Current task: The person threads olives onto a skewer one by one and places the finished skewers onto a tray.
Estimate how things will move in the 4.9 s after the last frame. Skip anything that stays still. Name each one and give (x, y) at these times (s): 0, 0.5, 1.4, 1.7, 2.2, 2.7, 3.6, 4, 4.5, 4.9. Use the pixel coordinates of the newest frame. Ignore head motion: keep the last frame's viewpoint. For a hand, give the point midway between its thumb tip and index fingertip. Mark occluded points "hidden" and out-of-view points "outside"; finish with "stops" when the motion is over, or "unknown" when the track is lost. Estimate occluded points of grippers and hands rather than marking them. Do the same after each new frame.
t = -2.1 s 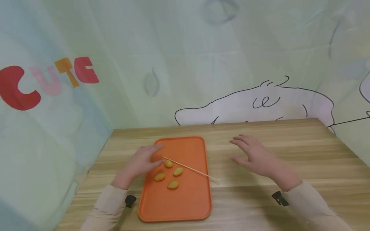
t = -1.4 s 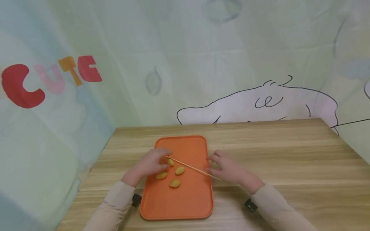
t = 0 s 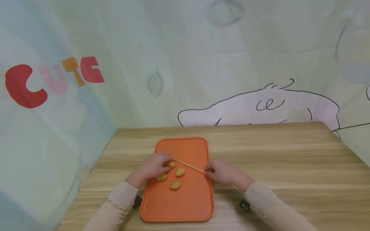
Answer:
thin wooden skewer: (195, 168) (200, 160) (216, 164) (219, 171) (215, 173) (215, 174) (215, 175) (213, 175) (211, 174) (209, 175)
yellow-green olive: (171, 164) (169, 164) (167, 162) (169, 166) (174, 172) (176, 173) (179, 174) (181, 174) (184, 174) (186, 174)
left hand: (166, 164) (164, 165) (163, 165) (166, 169) (170, 173) (172, 175) (177, 176) (178, 177) (181, 177) (182, 177)
right hand: (198, 173) (206, 167) (232, 169) (235, 173) (234, 174) (234, 176) (234, 177) (232, 177) (230, 176) (226, 177)

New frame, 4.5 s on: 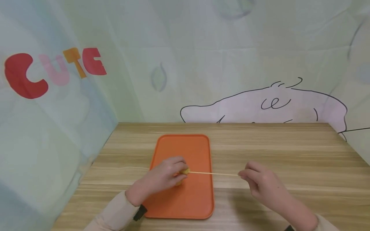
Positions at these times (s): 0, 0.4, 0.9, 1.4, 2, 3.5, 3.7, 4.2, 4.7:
thin wooden skewer: (213, 173) (211, 174) (206, 173) (201, 173) (201, 171) (195, 171) stops
yellow-green olive: (185, 171) (187, 171) (188, 171) (189, 172) (195, 170) (204, 173) (205, 172) stops
left hand: (182, 174) (183, 174) (185, 173) (185, 173) (190, 171) (199, 173) (200, 172) stops
right hand: (232, 175) (229, 176) (223, 175) (220, 176) (220, 175) (213, 175) (212, 175) stops

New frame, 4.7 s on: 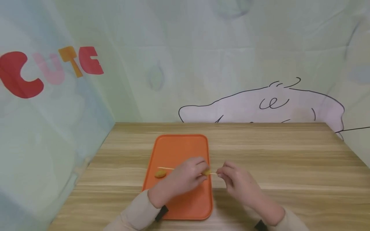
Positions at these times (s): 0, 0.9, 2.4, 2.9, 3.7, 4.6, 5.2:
thin wooden skewer: (193, 171) (221, 162) (225, 165) (221, 167) (218, 177) stops
yellow-green olive: (206, 172) (234, 164) (237, 167) (233, 168) (232, 176) (232, 178) (232, 180)
yellow-green olive: (160, 174) hidden (163, 174) (165, 171) (176, 171) (179, 175) (183, 176)
left hand: (201, 173) (174, 159) (160, 174) (164, 171) (174, 173) (179, 177) (182, 179)
right hand: (210, 173) (239, 169) (242, 174) (239, 175) (237, 180) (240, 183) (239, 184)

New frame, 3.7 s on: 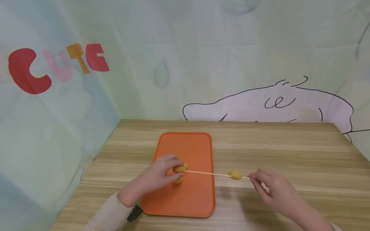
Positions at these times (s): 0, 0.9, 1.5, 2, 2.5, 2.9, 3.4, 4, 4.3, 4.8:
thin wooden skewer: (221, 175) (221, 177) (221, 178) (219, 177) (216, 175) (214, 178) (215, 177) (211, 176) (210, 176) (207, 176)
yellow-green olive: (235, 175) (236, 177) (235, 178) (233, 177) (230, 176) (228, 178) (229, 179) (225, 177) (224, 178) (222, 178)
yellow-green olive: (179, 169) (182, 172) (186, 174) (188, 174) (190, 173) (191, 174) (192, 174) (196, 174) (198, 174) (200, 175)
left hand: (178, 170) (182, 175) (185, 177) (187, 177) (189, 175) (190, 176) (190, 176) (194, 175) (195, 176) (197, 176)
right hand: (241, 179) (243, 182) (242, 182) (240, 182) (237, 181) (233, 183) (234, 182) (230, 181) (229, 182) (226, 181)

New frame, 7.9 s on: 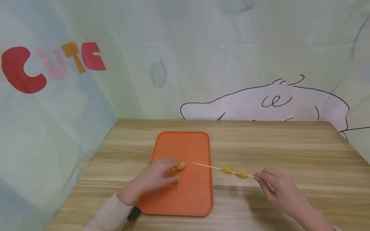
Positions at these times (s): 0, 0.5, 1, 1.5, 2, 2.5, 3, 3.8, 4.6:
thin wooden skewer: (227, 170) (226, 171) (225, 173) (224, 174) (221, 176) (221, 178) (220, 178) (220, 180) (218, 181)
yellow-green olive: (241, 174) (240, 175) (239, 177) (238, 177) (236, 178) (236, 179) stops
yellow-green olive: (227, 169) (226, 171) (225, 173) (224, 173) (221, 174) (221, 176) (220, 177) stops
yellow-green olive: (176, 178) (176, 178) (177, 179) (177, 180) (178, 173) (178, 174) (179, 175) (183, 177) (186, 178)
left hand: (173, 172) (173, 174) (174, 178) (174, 181) (176, 174) (177, 175) (177, 176) (180, 179) (184, 181)
right hand: (247, 179) (245, 180) (244, 181) (244, 181) (243, 182) (242, 183) (241, 183) stops

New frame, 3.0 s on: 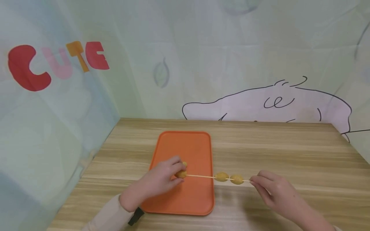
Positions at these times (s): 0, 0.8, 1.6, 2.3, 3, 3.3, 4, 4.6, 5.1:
thin wooden skewer: (221, 178) (222, 180) (219, 180) (215, 180) (212, 180) (210, 181) (208, 181) (209, 177) (217, 170)
yellow-green olive: (236, 180) (237, 180) (235, 181) (231, 181) (227, 181) (225, 182) (224, 182) (224, 178) (232, 172)
yellow-green olive: (221, 176) (222, 178) (220, 179) (215, 178) (212, 179) (211, 179) (209, 180) (209, 175) (217, 169)
yellow-green olive: (181, 174) (185, 177) (188, 178) (189, 177) (192, 178) (193, 179) (195, 179) (195, 174) (203, 165)
left hand: (179, 175) (182, 179) (185, 180) (186, 180) (189, 181) (190, 181) (191, 181) (192, 177) (190, 167)
right hand: (243, 183) (243, 184) (240, 184) (236, 184) (232, 184) (230, 184) (228, 185) (230, 180) (238, 176)

